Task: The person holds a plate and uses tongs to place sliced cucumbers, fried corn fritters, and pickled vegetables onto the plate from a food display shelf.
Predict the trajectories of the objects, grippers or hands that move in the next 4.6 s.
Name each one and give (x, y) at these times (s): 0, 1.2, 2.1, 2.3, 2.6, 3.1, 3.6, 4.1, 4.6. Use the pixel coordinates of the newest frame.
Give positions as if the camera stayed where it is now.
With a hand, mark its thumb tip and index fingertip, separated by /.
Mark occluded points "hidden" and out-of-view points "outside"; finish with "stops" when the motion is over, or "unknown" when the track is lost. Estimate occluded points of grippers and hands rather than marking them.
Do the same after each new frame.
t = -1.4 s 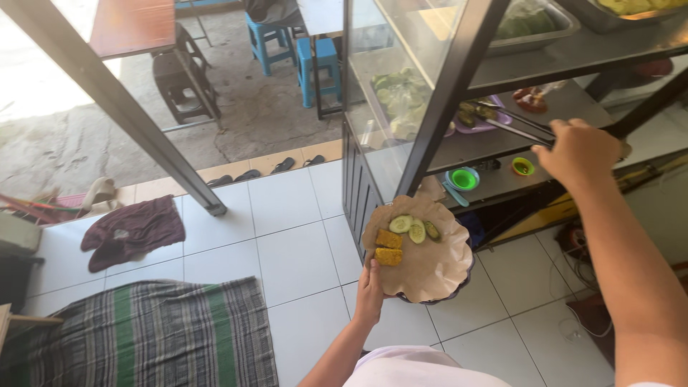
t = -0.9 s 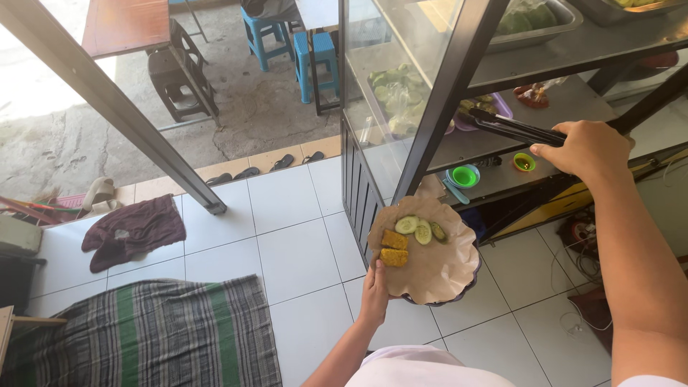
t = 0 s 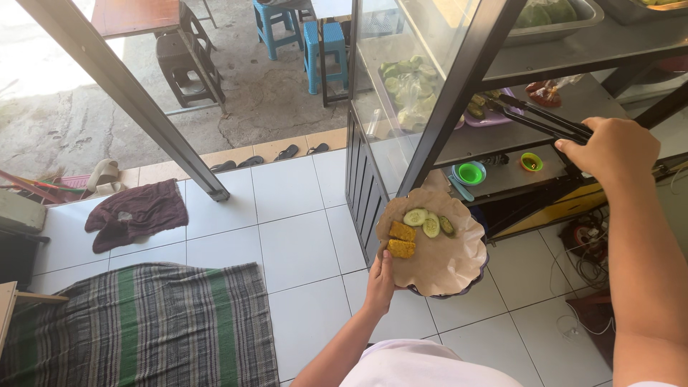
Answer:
paper-lined plate: (432, 243) (440, 243) (453, 228) (458, 225) (459, 223) (454, 234) (448, 232) stops
black tongs: (540, 119) (530, 121) (558, 128) (572, 152) (590, 235) (561, 270) (539, 272) (532, 270) (534, 248)
round dark green vegetable slice: hidden (496, 97) (509, 88) (523, 105) (511, 172) (476, 237) (469, 236) (464, 233) (483, 215)
left hand: (387, 252)/(394, 243) (394, 253)/(401, 243) (407, 237)/(411, 227) (414, 232)/(418, 223) (415, 232)/(416, 221) (410, 246)/(415, 235) (408, 246)/(411, 231) (403, 242)/(406, 228) (407, 248)/(410, 235)
right hand: (562, 146)/(585, 140) (544, 149)/(564, 122) (578, 162)/(604, 144) (597, 189)/(624, 173) (615, 275)/(647, 254) (597, 314)/(619, 282) (572, 312)/(586, 278) (558, 307)/(572, 281) (556, 287)/(582, 263)

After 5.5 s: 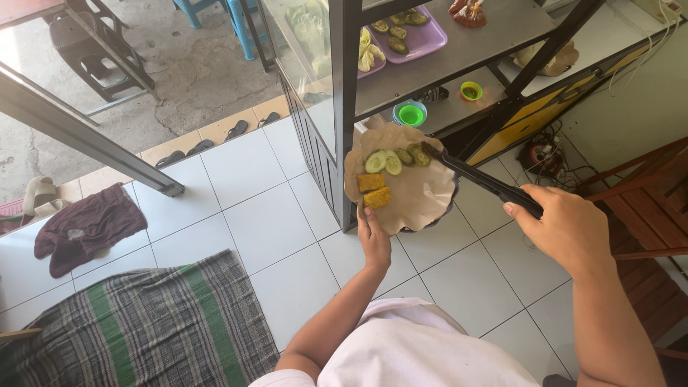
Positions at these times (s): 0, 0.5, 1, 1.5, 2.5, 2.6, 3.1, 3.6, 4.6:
paper-lined plate: (401, 180) (396, 180) (401, 183) (410, 184) (402, 163) (401, 159) (396, 158) (394, 161) (401, 159)
black tongs: (484, 181) (489, 186) (490, 187) (499, 183) (408, 22) (411, 20) (431, 49) (424, 29) (433, 43)
round dark green vegetable slice: (419, 156) (414, 152) (422, 159) (434, 163) (413, 133) (414, 130) (411, 130) (408, 133) (415, 131)
left hand: (369, 209)/(369, 194) (370, 209)/(369, 195) (368, 210)/(368, 196) (374, 207)/(375, 194) (386, 205)/(385, 195) (386, 204)/(380, 192) (377, 198)/(370, 187) (375, 201)/(369, 190) (378, 197)/(373, 185)
right hand: (507, 206)/(525, 192) (513, 212)/(529, 200) (510, 216)/(530, 204) (519, 214)/(539, 202) (403, 34)/(433, 7) (412, 37)/(430, 14) (466, 63)/(463, 38) (452, 43)/(458, 13) (467, 53)/(467, 25)

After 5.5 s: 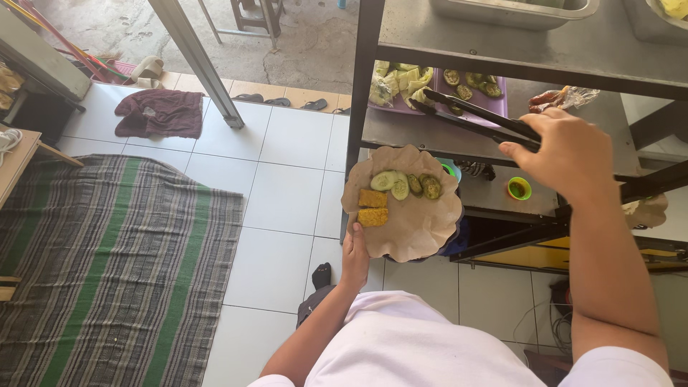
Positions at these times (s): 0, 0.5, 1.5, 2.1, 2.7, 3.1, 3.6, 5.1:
black tongs: (475, 118) (496, 109) (473, 120) (499, 113) (485, 117) (468, 123) (482, 109) (481, 119)
right hand: (503, 149)/(522, 123) (521, 138)/(539, 121) (499, 148)/(514, 129) (524, 147)/(541, 128) (507, 153)/(523, 130) (490, 153)/(510, 126) (509, 141)/(524, 126) (507, 155)/(525, 132)

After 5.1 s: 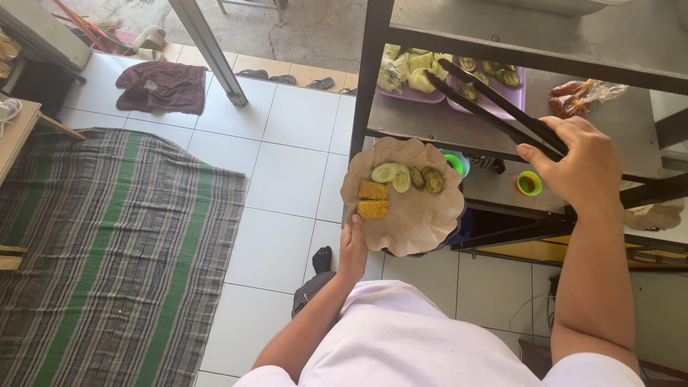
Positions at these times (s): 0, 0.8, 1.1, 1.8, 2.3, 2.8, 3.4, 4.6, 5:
black tongs: (495, 109) (499, 100) (489, 105) (498, 119) (519, 112) (522, 108) (509, 101) (531, 103) (495, 100)
right hand: (519, 149)/(540, 125) (523, 136)/(539, 115) (515, 141)/(534, 119) (523, 148)/(545, 124) (549, 147)/(572, 128) (549, 144)/(563, 128) (527, 133)/(541, 112) (531, 130)/(547, 115) (521, 136)/(537, 117)

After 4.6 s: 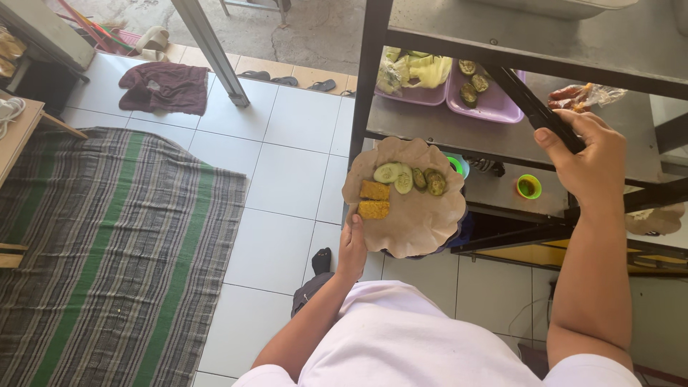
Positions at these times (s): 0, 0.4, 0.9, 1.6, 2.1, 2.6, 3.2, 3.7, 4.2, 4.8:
paper-lined plate: (404, 198) (405, 197) (403, 196) (405, 198) (404, 199) (406, 205) (403, 205) (404, 208) (406, 219) (406, 226)
black tongs: (532, 105) (497, 102) (491, 88) (517, 86) (510, 86) (547, 100) (501, 80) (568, 110) (536, 173) (518, 181)
round dark green vegetable slice: (435, 183) (435, 181) (435, 180) (437, 183) (436, 184) (440, 201) (435, 198) (439, 206) (441, 226) (440, 239)
pale cabbage piece: hidden hidden hidden hidden hidden hidden hidden (465, 68) (440, 172) (434, 202)
left hand: (356, 217)/(367, 206) (357, 216)/(368, 207) (355, 217)/(366, 204) (358, 217)/(367, 205) (356, 219)/(367, 206) (350, 209)/(365, 202) (349, 211)/(361, 202) (350, 207)/(363, 200) (350, 204)/(364, 201) (354, 203)/(368, 203)
right hand: (532, 132)/(549, 118) (522, 138)/(538, 120) (516, 117)/(533, 104) (522, 116)/(549, 98) (522, 110)/(541, 95) (563, 129)/(580, 113) (518, 105)/(534, 90) (574, 135)/(586, 118) (586, 196)/(578, 178) (564, 198)/(561, 168)

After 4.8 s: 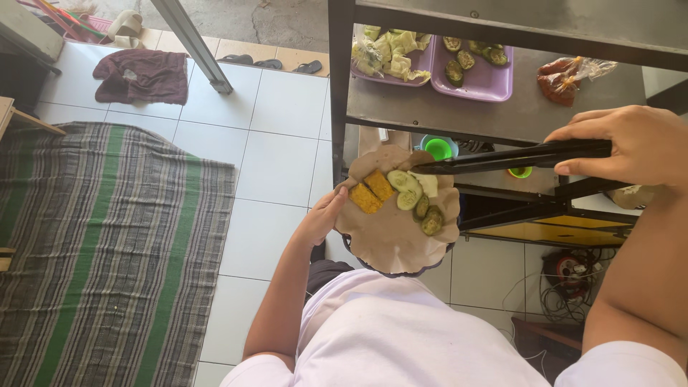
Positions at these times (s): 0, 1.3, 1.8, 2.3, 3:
paper-lined plate: (398, 210) (393, 199) (394, 203) (424, 219) (559, 278)
black tongs: (511, 159) (428, 65) (427, 72) (448, 73) (448, 73)
round dark green vegetable slice: (432, 221) (434, 196) (433, 201) (465, 219) (592, 298)
pale cabbage piece: (426, 184) (413, 159) (415, 165) (450, 181) (595, 257)
left hand: (344, 189)/(358, 187) (338, 199)/(349, 195) (340, 200)/(353, 202) (373, 213)/(384, 209) (517, 248)/(518, 252)
right hand: (558, 175)/(554, 143) (419, 83)/(483, 60) (411, 96)/(476, 63) (522, 170)/(541, 151) (606, 329)/(586, 313)

